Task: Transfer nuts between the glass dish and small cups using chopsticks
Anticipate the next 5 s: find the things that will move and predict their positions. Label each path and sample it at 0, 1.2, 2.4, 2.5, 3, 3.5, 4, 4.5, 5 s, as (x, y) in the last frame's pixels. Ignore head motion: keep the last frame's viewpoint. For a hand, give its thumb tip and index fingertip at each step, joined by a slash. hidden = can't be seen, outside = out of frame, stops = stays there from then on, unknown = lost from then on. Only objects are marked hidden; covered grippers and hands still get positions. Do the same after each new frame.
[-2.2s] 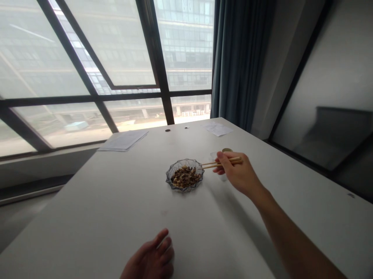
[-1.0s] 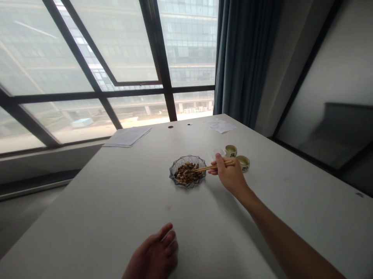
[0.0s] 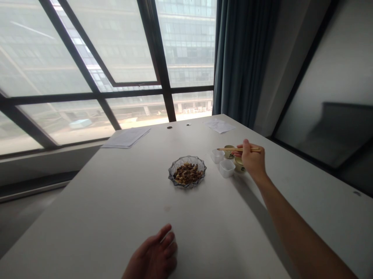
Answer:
pair of wooden chopsticks: (239, 150) (211, 166) (212, 167) (212, 167) (236, 149) (239, 149) (239, 149) (226, 154) (213, 165)
small dark nut: hidden hidden hidden (196, 164) (212, 144) (219, 147) hidden hidden hidden
right hand: (243, 138)/(237, 147) (210, 158)/(208, 166) unknown

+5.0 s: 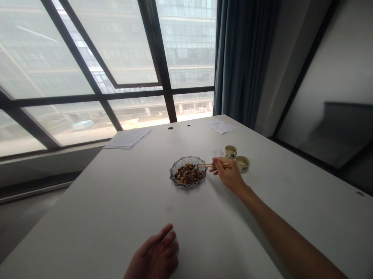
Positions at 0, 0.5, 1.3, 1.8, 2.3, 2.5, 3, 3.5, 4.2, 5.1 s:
pair of wooden chopsticks: (214, 165) (211, 169) (236, 150) (239, 150) (237, 150) (228, 153) (197, 160) (198, 157) (205, 159) (209, 184)
right hand: (213, 158)/(212, 167) (209, 164)/(211, 175) (241, 141)/(235, 149) (244, 139)/(239, 148) (242, 139)/(236, 148) (235, 141)/(229, 151) (188, 148)/(198, 158) (191, 147)/(196, 154) (203, 142)/(205, 158) (219, 178)/(211, 184)

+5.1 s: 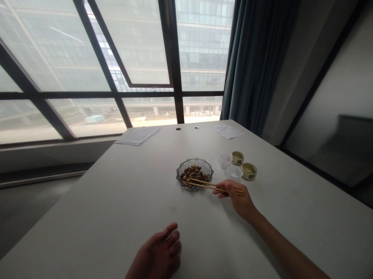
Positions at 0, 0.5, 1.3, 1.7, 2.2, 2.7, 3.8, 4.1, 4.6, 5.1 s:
pair of wooden chopsticks: (216, 188) (214, 190) (217, 189) (222, 181) (263, 166) (265, 168) (264, 168) (239, 188) (225, 194) (225, 192)
pale tan nut: hidden hidden (191, 183) (193, 170) (234, 149) hidden hidden hidden hidden hidden
right hand: (226, 183)/(217, 188) (218, 188)/(212, 191) (223, 184)/(217, 188) (236, 175)/(227, 179) (275, 167)/(269, 168) (274, 168)/(269, 169) (275, 170)/(268, 170) (247, 187)/(238, 188) (234, 193)/(226, 193) (235, 189)/(225, 192)

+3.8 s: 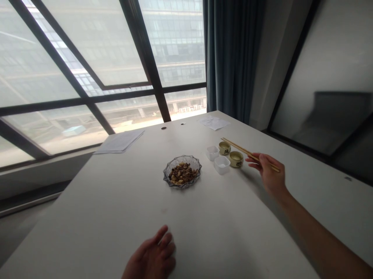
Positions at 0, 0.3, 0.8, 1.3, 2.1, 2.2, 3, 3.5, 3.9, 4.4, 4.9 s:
pair of wooden chopsticks: (249, 154) (226, 179) (214, 187) (214, 185) (220, 176) (224, 172) (218, 177) (214, 181) (221, 174) (239, 161) (240, 161)
small dark nut: hidden hidden hidden hidden hidden hidden hidden (187, 174) (193, 165) (214, 151) hidden
right hand: (259, 155)/(253, 155) (233, 177)/(226, 179) (222, 185)/(215, 186) (223, 180)/(214, 185) (232, 170)/(223, 175) (237, 166)/(227, 171) (229, 172)/(221, 177) (222, 174)/(215, 179) (232, 167)/(223, 172) (250, 157)/(242, 161) (249, 158)/(243, 161)

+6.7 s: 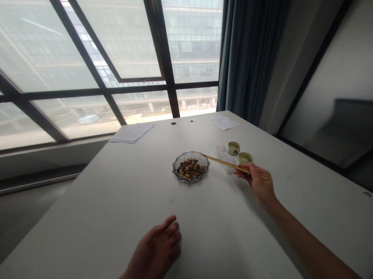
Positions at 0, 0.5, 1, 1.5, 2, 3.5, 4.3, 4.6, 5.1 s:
pair of wooden chopsticks: (236, 167) (246, 159) (250, 161) (227, 176) (221, 177) (247, 161) (247, 162) (232, 176) (221, 181)
small brown nut: (206, 157) (225, 146) hidden hidden hidden hidden hidden hidden hidden
right hand: (249, 162)/(240, 166) (265, 157)/(258, 161) (263, 158)/(255, 161) (240, 174)/(230, 177) (230, 175)/(222, 178) (258, 160)/(250, 161) (259, 161)/(252, 163) (242, 174)/(233, 176) (230, 181)/(223, 184)

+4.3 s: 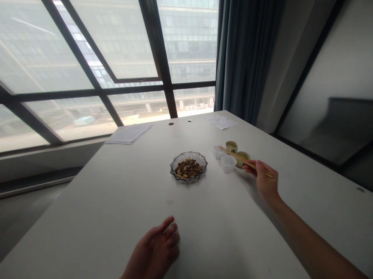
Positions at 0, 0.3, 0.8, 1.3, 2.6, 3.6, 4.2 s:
pair of wooden chopsticks: (245, 161) (230, 175) (218, 181) (214, 178) (241, 161) (236, 166) (217, 179)
right hand: (256, 160)/(249, 162) (239, 173)/(231, 175) (228, 180)/(221, 184) (223, 180)/(217, 182) (252, 161)/(244, 162) (247, 167)/(239, 167) (227, 179)/(220, 182)

